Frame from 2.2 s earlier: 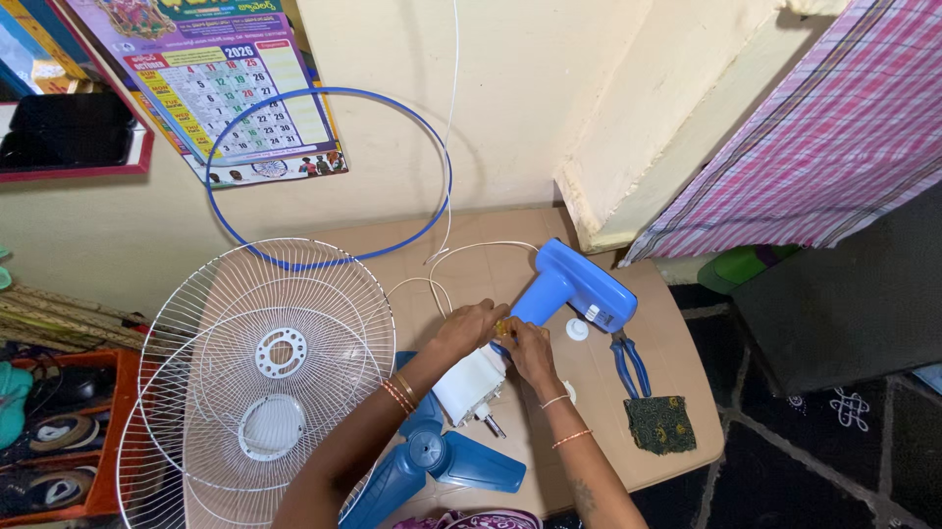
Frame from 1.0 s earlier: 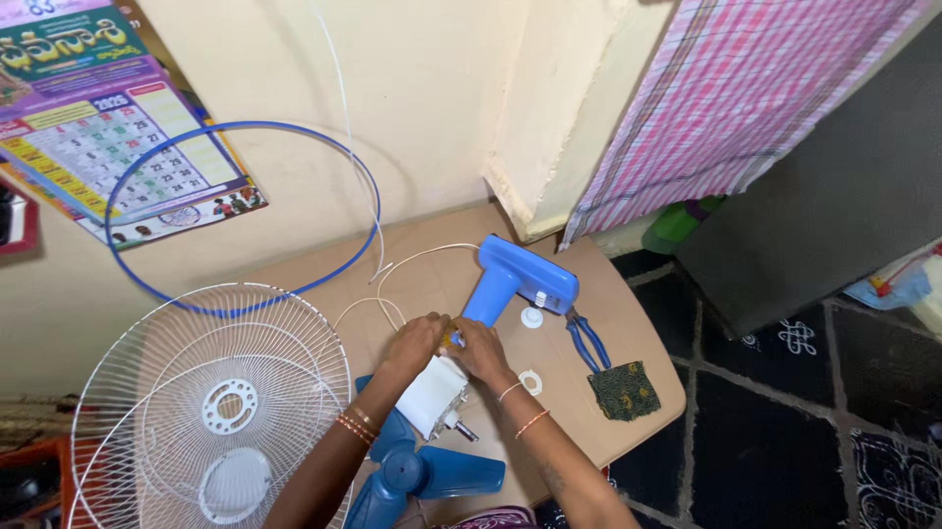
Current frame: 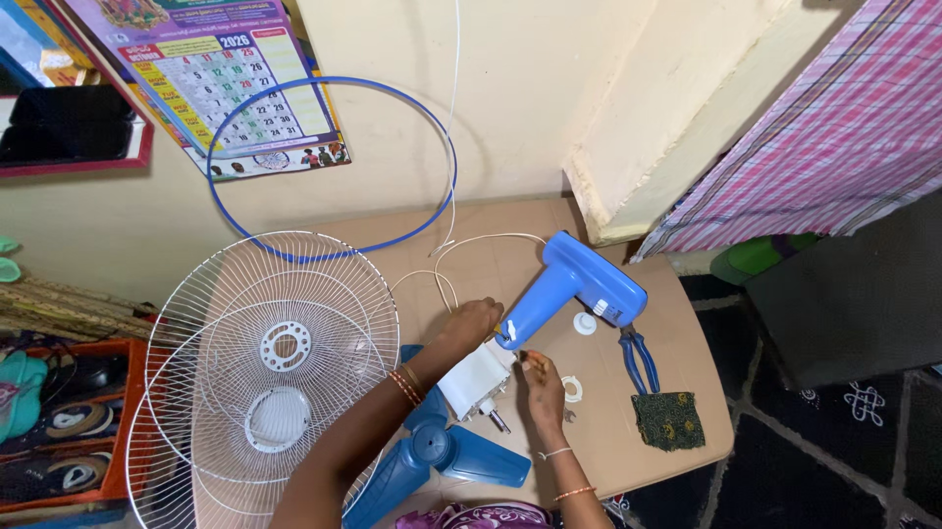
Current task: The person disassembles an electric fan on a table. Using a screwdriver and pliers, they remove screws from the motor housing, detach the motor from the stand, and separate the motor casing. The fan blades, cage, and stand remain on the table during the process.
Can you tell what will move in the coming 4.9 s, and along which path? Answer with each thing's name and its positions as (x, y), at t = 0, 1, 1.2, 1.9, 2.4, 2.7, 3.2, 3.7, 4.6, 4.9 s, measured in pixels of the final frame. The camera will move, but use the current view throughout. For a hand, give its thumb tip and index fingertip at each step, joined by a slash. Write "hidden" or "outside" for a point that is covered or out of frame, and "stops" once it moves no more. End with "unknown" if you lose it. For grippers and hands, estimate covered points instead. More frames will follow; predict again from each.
left hand: (489, 322)/(493, 315) (501, 325)/(507, 319) (507, 327)/(513, 314) (504, 324)/(504, 317) (506, 332)/(505, 307) (504, 329)/(497, 308) (493, 356)/(474, 328) stops
right hand: (525, 363)/(530, 352) (520, 339)/(516, 327) (509, 335)/(513, 328) (512, 339)/(513, 319) (515, 337)/(514, 304) (512, 326)/(488, 305) (513, 322)/(506, 318) (493, 327)/(504, 320) (501, 329)/(507, 331) (502, 325)/(508, 325)

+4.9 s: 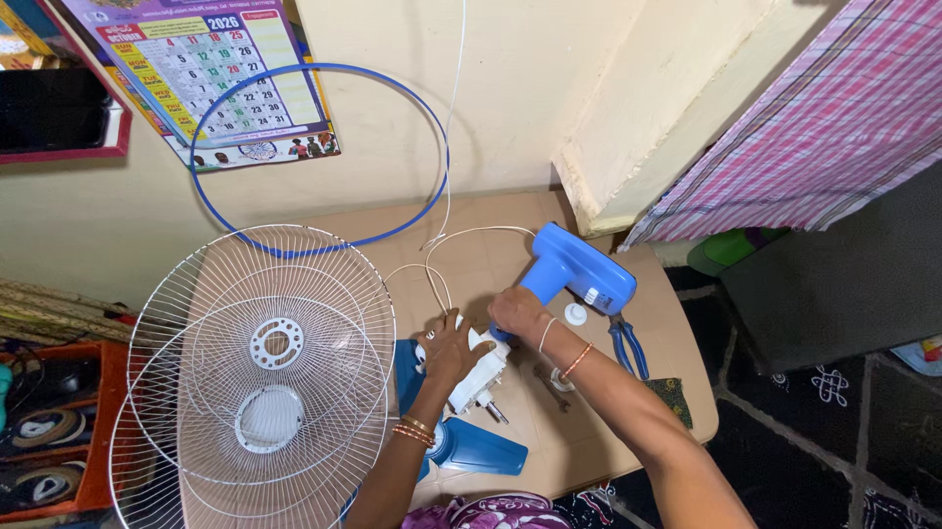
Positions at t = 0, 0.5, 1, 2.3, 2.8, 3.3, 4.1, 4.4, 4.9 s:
yellow-handled screwdriver: hidden (542, 351) (551, 390) (505, 321) (505, 324) (514, 327) (531, 362) stops
left hand: (493, 348)/(470, 321) (493, 349)/(471, 321) (491, 349)/(471, 322) (492, 351)/(472, 323) (491, 351)/(469, 322) (469, 353)/(416, 329) (435, 343)/(424, 342) (439, 344)/(412, 332) (473, 351)/(434, 322)
right hand: (500, 318)/(505, 319) (545, 358)/(542, 356) (552, 403)/(552, 397) (506, 334)/(508, 316) (506, 335)/(507, 317) (503, 332)/(508, 313) (519, 359)/(510, 353) stops

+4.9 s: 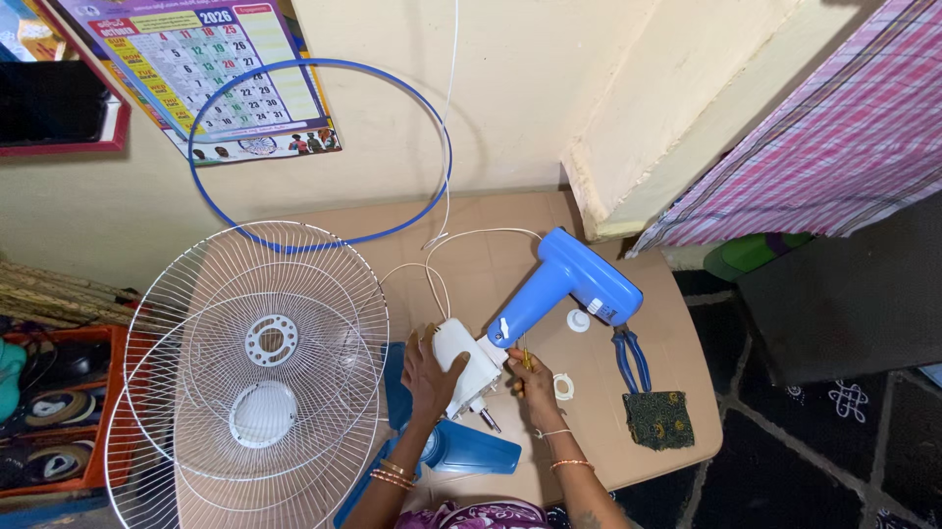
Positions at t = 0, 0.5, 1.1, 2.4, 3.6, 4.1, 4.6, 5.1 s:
blue fan stand with white motor: (531, 300) (532, 297) (527, 298) (532, 299) (539, 290) (545, 296) (545, 307) (550, 329)
yellow-handled screwdriver: (527, 360) (544, 358) (523, 350) (538, 371) (562, 379) (548, 372) (539, 372) (537, 383)
left hand: (467, 356)/(428, 325) (466, 355)/(420, 326) (463, 360)/(442, 331) (506, 372)/(510, 367) (520, 340)/(506, 302) (523, 343)/(521, 307) (523, 333)/(515, 328) (528, 350)/(515, 346)
right hand: (511, 362)/(508, 354) (530, 362)/(530, 357) (516, 356)/(516, 357) (515, 377)/(514, 366) (541, 378)/(538, 374) (527, 368)/(527, 364) (523, 362)/(519, 355) (519, 377)/(516, 373)

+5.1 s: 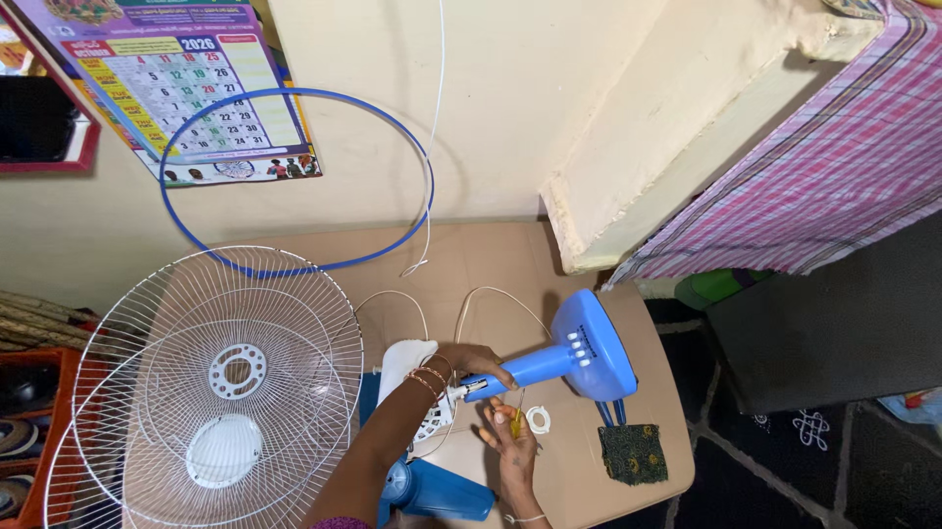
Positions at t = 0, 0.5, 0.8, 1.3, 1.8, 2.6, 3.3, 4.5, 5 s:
blue fan stand with white motor: (531, 367) (535, 407) (535, 414) (515, 414) (525, 430) (554, 392) (560, 392) (573, 383) (570, 381)
yellow-handled screwdriver: (517, 422) (493, 442) (484, 440) (485, 437) (495, 433) (519, 367) (517, 364) stops
left hand: (508, 388)/(496, 382) (508, 425)/(500, 421) (508, 435)/(498, 428) (384, 437)/(386, 429) (399, 480)/(393, 461) (430, 381)/(411, 387) (474, 388)/(474, 373) (484, 384)/(481, 376) (477, 373)/(472, 373)
right hand: (499, 415)/(496, 410) (479, 446)/(479, 440) (470, 440)/(471, 436) (469, 437)/(465, 435) (480, 433)/(480, 428) (500, 370)/(495, 369) stops

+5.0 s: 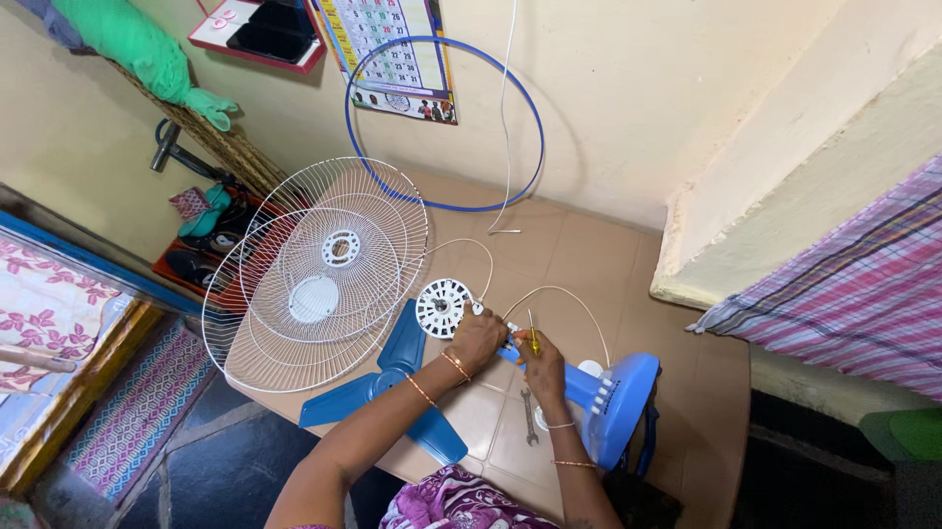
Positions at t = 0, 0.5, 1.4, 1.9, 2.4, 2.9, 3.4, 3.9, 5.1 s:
blue fan stand with white motor: (570, 382) (570, 381) (550, 368) (552, 366) (544, 373) (547, 380) (542, 375) (540, 375) (548, 377)
yellow-handled screwdriver: (534, 339) (532, 341) (502, 382) (520, 383) (500, 379) (504, 381) (491, 378) (476, 381) (529, 365)
right hand: (517, 340)/(516, 339) (514, 339)/(514, 339) (495, 363)/(489, 362) (504, 371)/(497, 376) (493, 367)/(489, 378) (496, 374)/(498, 382) (490, 369)/(484, 380) (482, 361)/(472, 361) (524, 385)/(522, 391)

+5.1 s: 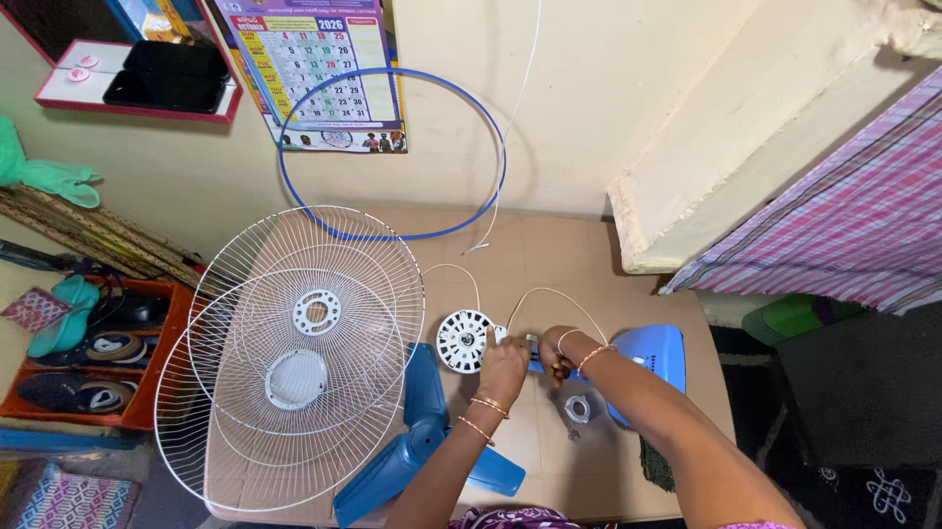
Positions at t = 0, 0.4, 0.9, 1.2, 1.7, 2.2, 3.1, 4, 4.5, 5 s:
yellow-handled screwdriver: (552, 363) (541, 383) (536, 389) (535, 390) (533, 386) (539, 392) (549, 381) stops
left hand: (518, 357)/(519, 354) (519, 357)/(523, 353) (522, 361)/(523, 353) (523, 374)/(536, 355) (531, 375)/(530, 370) (540, 357)/(540, 353) (539, 362)/(539, 361) (540, 360)/(541, 359) (532, 345)/(538, 339) (531, 346)/(530, 345)
right hand: (553, 383)/(554, 389) (538, 378)/(537, 390) (532, 373)/(524, 379) (530, 370)/(527, 376) (529, 371)/(522, 371) (533, 373)/(527, 377) (551, 380)/(539, 382) (557, 381)/(542, 380) (557, 381)/(543, 383) (559, 386)/(552, 392)

